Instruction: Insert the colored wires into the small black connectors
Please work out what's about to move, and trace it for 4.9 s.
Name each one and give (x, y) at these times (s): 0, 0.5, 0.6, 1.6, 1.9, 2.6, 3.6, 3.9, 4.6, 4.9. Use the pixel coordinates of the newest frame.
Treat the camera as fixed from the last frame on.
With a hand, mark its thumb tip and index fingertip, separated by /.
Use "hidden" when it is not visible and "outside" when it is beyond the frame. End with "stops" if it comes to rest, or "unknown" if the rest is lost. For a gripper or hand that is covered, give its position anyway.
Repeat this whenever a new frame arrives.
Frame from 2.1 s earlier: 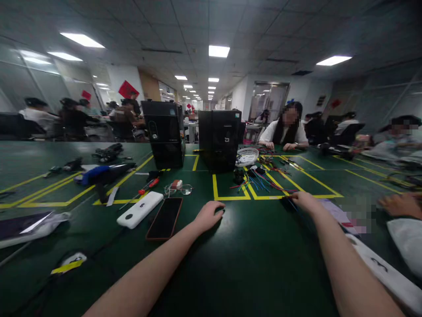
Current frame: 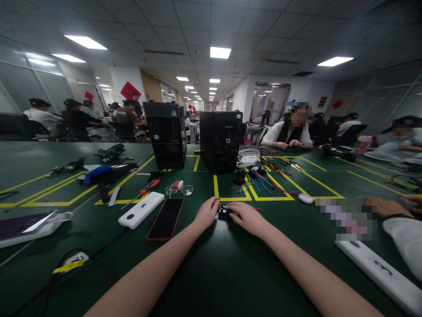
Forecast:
small black connector: (224, 212) (220, 213) (220, 213) (220, 213) (220, 213) (219, 214) (220, 210) (219, 210) (218, 208) (216, 205)
bunch of colored wires: (247, 210) (245, 210) (246, 211) (245, 209) (245, 210) (245, 209) (248, 209) (247, 208) (247, 206) (234, 212)
left hand: (218, 201)/(221, 198) (215, 201)/(219, 199) (215, 201)/(219, 199) (215, 201)/(219, 199) (216, 202)/(220, 201) (216, 201)/(220, 199) (224, 214)/(224, 205) (223, 213)/(224, 204) (223, 213)/(223, 204) (219, 209)/(218, 199)
right hand: (231, 215)/(224, 209) (228, 219)/(219, 210) (228, 220)/(218, 210) (229, 218)/(219, 207) (229, 218)/(219, 207) (230, 218)/(220, 208) (227, 212)/(223, 208) (225, 211)/(222, 211) (228, 205)/(224, 206) (225, 212)/(224, 212)

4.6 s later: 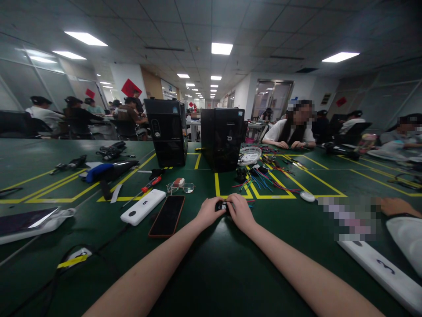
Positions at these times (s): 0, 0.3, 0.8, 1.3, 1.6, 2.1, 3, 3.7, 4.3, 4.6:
small black connector: (220, 206) (218, 203) (221, 207) (223, 207) (218, 203) (224, 204) (216, 201) (218, 202) (222, 205) (239, 206)
bunch of colored wires: (249, 204) (236, 210) (236, 209) (235, 210) (237, 211) (238, 209) (230, 216) (229, 218) (235, 210) (247, 205)
left hand: (225, 211)/(225, 202) (221, 207)/(219, 197) (224, 211)/(224, 200) (224, 211)/(224, 201) (222, 208)/(221, 200) (226, 211)/(227, 199) (218, 203)/(216, 197) (220, 205)/(217, 198) (223, 210)/(224, 200) (225, 211)/(227, 195)
right hand: (230, 203)/(226, 204) (227, 210)/(225, 210) (232, 205)/(229, 204) (235, 199)/(232, 200) (227, 212)/(225, 212) (230, 205)/(225, 201) (224, 213)/(222, 213) (229, 220)/(227, 219) (226, 210)/(227, 200) (240, 207)/(245, 205)

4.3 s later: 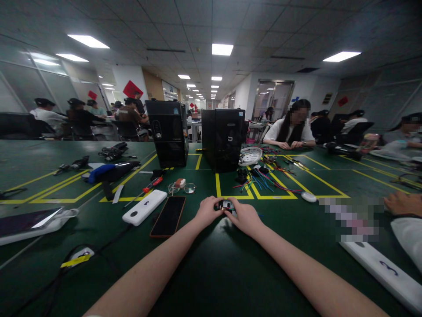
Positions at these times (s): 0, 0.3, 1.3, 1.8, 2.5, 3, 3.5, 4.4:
small black connector: (223, 205) (240, 206) (297, 201) (296, 201) (294, 200) (298, 201) stops
bunch of colored wires: (236, 210) (248, 205) hidden hidden hidden hidden hidden hidden
left hand: (224, 210)/(224, 200) (225, 211)/(228, 195) (227, 214)/(229, 205) (226, 214)/(229, 208) stops
right hand: (227, 211)/(228, 200) (241, 207)/(246, 205) (300, 192)/(303, 194) (297, 194)/(299, 195) (296, 197)/(295, 198) (308, 195)/(307, 193) (306, 196)/(301, 194) (309, 199)/(303, 199)

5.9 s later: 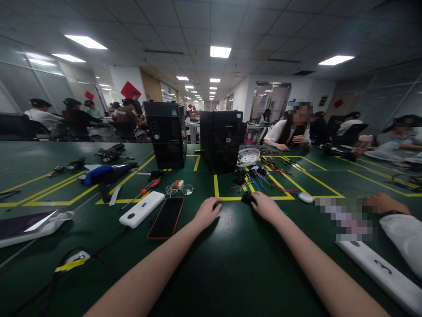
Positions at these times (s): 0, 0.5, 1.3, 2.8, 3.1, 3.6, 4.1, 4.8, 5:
small black connector: (248, 199) (218, 211) (218, 210) (220, 207) (221, 209) (220, 208) (222, 208) stops
bunch of colored wires: hidden (248, 213) (247, 212) (235, 213) stops
left hand: (221, 205)/(223, 202) (216, 201)/(219, 206) (214, 202)/(219, 198) (222, 211)/(221, 195) (224, 214)/(223, 196) (223, 213)/(222, 197) (226, 215)/(226, 197) stops
right hand: (252, 203)/(250, 197) (226, 221)/(217, 207) (222, 220)/(216, 207) (229, 210)/(226, 206) (231, 208)/(229, 208) (229, 212)/(226, 211) (228, 208)/(225, 205) (229, 206)/(227, 206) (232, 204)/(229, 204)

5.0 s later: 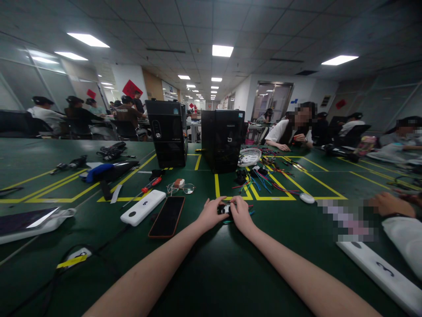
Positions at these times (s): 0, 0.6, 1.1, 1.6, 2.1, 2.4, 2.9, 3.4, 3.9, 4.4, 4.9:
small black connector: (224, 210) (219, 204) (223, 208) (224, 208) (224, 208) (224, 208) (229, 212) (275, 203) (298, 207) (298, 206) (292, 204)
bunch of colored wires: (236, 213) (228, 219) (230, 225) (230, 225) (230, 224) (231, 219) (241, 215) hidden hidden hidden hidden
left hand: (228, 215)/(228, 198) (220, 204)/(221, 193) (219, 203)/(221, 194) (219, 203)/(222, 195) (220, 203)/(222, 195) (220, 203)/(222, 196) (226, 207)/(227, 196) (225, 208)/(228, 200) (225, 209)/(228, 201) (226, 210)/(229, 207) (225, 209)/(230, 208)
right hand: (233, 203)/(230, 203) (226, 221)/(223, 218) (234, 224)/(229, 223) (236, 225)/(233, 225) (233, 224)/(228, 221) (231, 214)/(228, 212) (233, 212)/(235, 210) (272, 202)/(278, 203) (303, 193)/(305, 196) (302, 199)/(300, 198) (298, 201)/(293, 200)

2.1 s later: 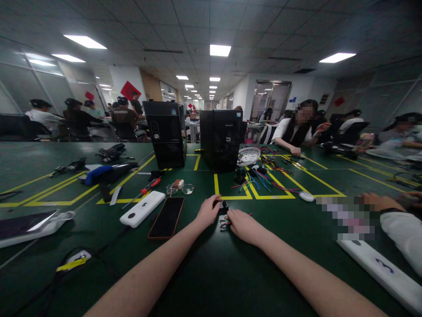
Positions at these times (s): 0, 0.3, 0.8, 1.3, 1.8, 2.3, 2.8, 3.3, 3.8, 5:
small black connector: (224, 208) (223, 208) (229, 211) (274, 201) (297, 205) (297, 204) (291, 202) (294, 201) stops
bunch of colored wires: (229, 224) (230, 218) (240, 214) hidden hidden hidden hidden hidden hidden hidden
left hand: (219, 202)/(221, 195) (219, 203)/(221, 196) (225, 207)/(226, 196) (224, 208)/(227, 200) (224, 208)/(228, 201) (225, 209)/(228, 206) stops
right hand: (232, 224)/(228, 221) (230, 214)/(228, 211) (232, 212)/(235, 209) (271, 201)/(277, 202) (301, 191)/(304, 194) (301, 197)/(299, 197) (297, 199)/(292, 198) (301, 191)/(303, 193) (302, 193)/(301, 191) (306, 199)/(301, 194)

